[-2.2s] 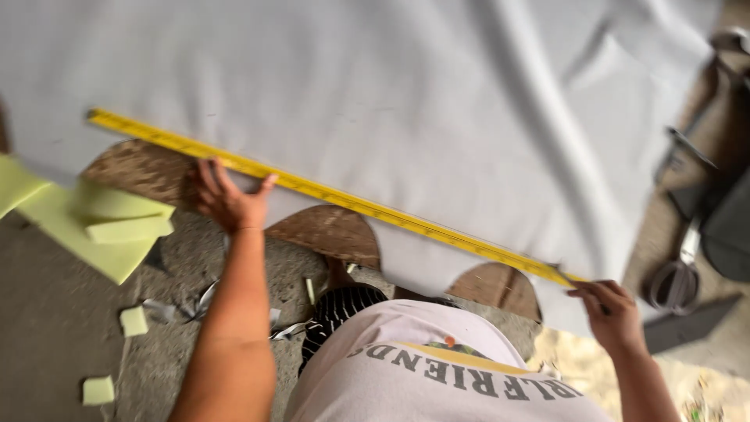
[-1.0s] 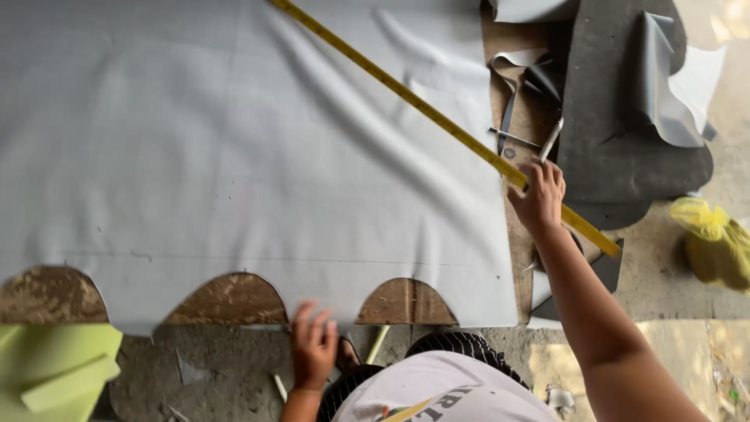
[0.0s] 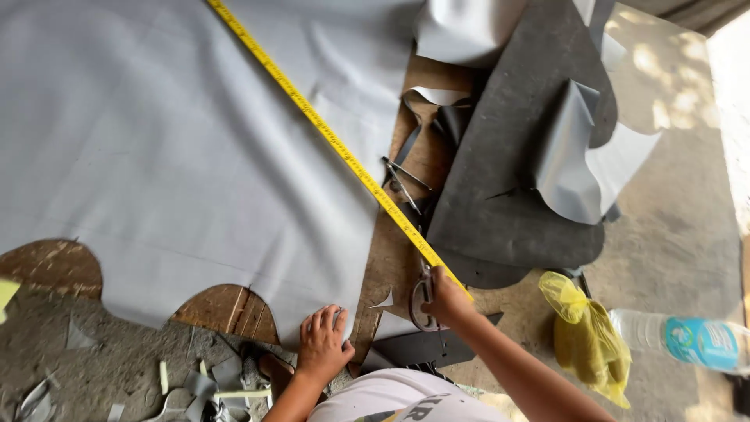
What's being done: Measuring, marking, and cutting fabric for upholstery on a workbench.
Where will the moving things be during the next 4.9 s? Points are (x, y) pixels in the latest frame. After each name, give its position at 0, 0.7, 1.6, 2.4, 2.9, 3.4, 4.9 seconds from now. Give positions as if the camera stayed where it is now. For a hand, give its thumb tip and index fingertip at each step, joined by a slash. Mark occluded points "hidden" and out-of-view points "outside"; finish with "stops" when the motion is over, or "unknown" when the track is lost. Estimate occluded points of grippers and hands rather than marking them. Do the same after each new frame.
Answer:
dark-handled scissors: (427, 287) (418, 326) (352, 314) (275, 309) (235, 300) (188, 298) (35, 281)
large gray fabric sheet: (199, 147) (275, 178) (259, 175) (227, 184) (308, 129) stops
scalloped gray fabric strip: hidden hidden (313, 343) (262, 341) (222, 336) (145, 352) (55, 349)
left hand: (347, 341)/(345, 309) (346, 322)/(348, 326) (332, 340)/(332, 341) (292, 371)/(293, 367) (243, 398)/(251, 394) outside/(186, 405) outside
right hand: (426, 307)/(435, 277) (412, 331)/(415, 332) (335, 312)/(356, 321) (258, 309)/(282, 313) (220, 298)/(245, 302) (170, 298)/(203, 300) (29, 283)/(65, 290)

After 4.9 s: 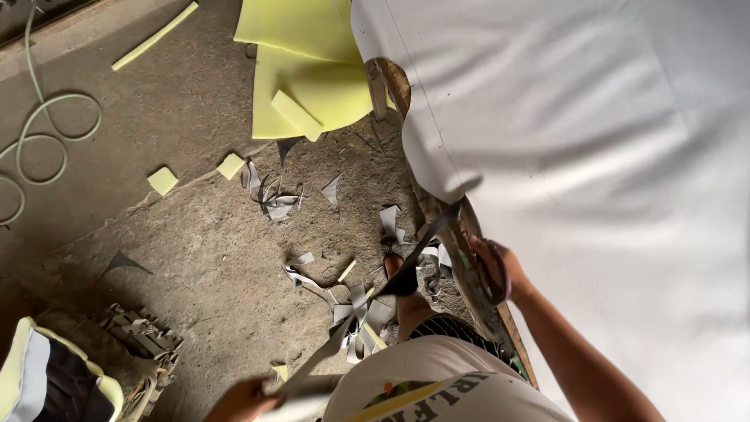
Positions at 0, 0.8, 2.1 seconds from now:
dark-handled scissors: (484, 252) (481, 235) (416, 64)
scalloped gray fabric strip: (404, 267) (430, 183) (392, 101)
left hand: (285, 400)/(276, 380) (458, 220)/(452, 217) (390, 217)/(380, 221)
right hand: (467, 239)/(470, 258) (464, 222)/(468, 237) (395, 42)/(407, 69)

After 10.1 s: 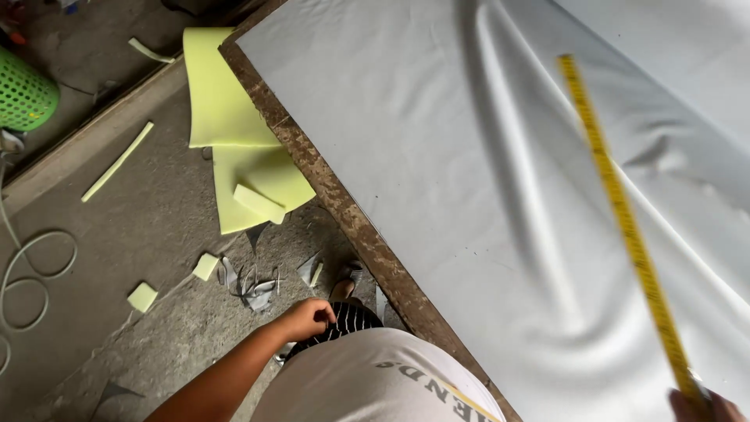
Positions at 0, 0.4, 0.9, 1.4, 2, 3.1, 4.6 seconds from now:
yellow measuring stick: hidden (483, 235) (423, 167) (423, 167) (423, 167) (412, 184) (386, 143)
black and silver pen: hidden (512, 257) (442, 289) (438, 278) (429, 320) (461, 236) (330, 162)
large gray fabric sheet: (539, 188) (539, 188) (445, 135) (460, 138) (446, 143) (415, 112) (415, 112)
left hand: (322, 330)/(335, 327) (299, 273)/(302, 270) (347, 175)/(357, 170) (367, 173)/(362, 170) (347, 177)/(342, 175) (336, 120)/(338, 93) (306, 116)/(317, 94)

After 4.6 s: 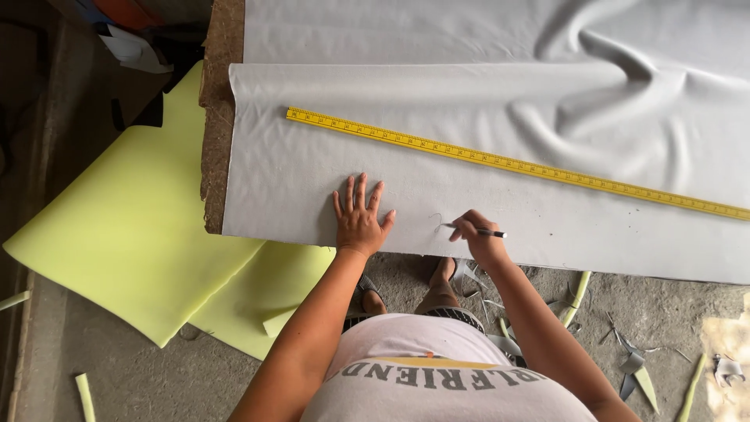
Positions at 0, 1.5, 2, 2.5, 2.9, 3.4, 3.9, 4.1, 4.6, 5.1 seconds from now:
yellow measuring stick: (527, 169) (417, 298) (368, 359) outside outside (349, 395) (354, 380) (354, 378) (366, 268) (358, 300)
black and silver pen: (476, 230) (507, 219) (386, 279) (415, 212) (450, 208) (449, 201) (466, 194) (435, 187) (394, 154) (427, 204)
left hand: (393, 213)/(381, 183) (417, 296)/(403, 295) (372, 343)/(376, 336) (353, 318)/(360, 319) (360, 319)/(364, 325) (367, 272)/(370, 286) (364, 265)/(365, 265) (363, 265)/(366, 266) (367, 265)/(370, 270) (363, 294)/(367, 298)
right hand: (459, 221)/(451, 226) (475, 232)/(479, 215) (376, 293)/(365, 281) (400, 229)/(392, 215) (431, 203)/(421, 207) (432, 198)/(429, 196) (448, 191)/(444, 185) (419, 190)/(415, 183) (383, 155)/(377, 164) (412, 195)/(403, 195)

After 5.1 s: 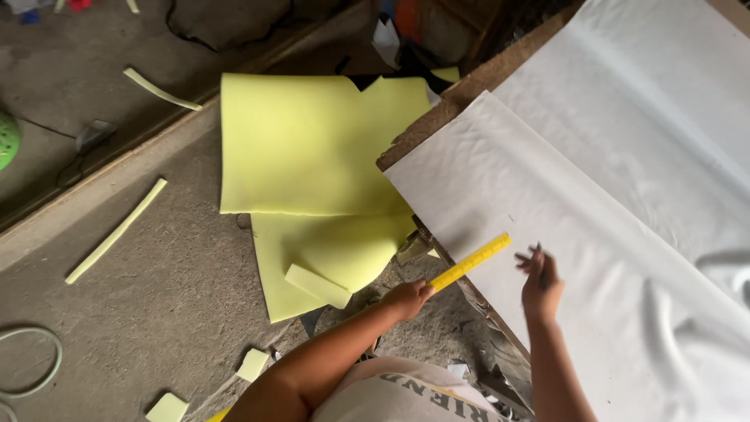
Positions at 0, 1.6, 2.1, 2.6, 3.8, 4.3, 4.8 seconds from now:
yellow measuring stick: (434, 286) outside outside outside outside outside outside
black and silver pen: (541, 270) hidden hidden outside outside outside outside
left hand: (435, 289)/(427, 298) outside outside outside outside outside outside

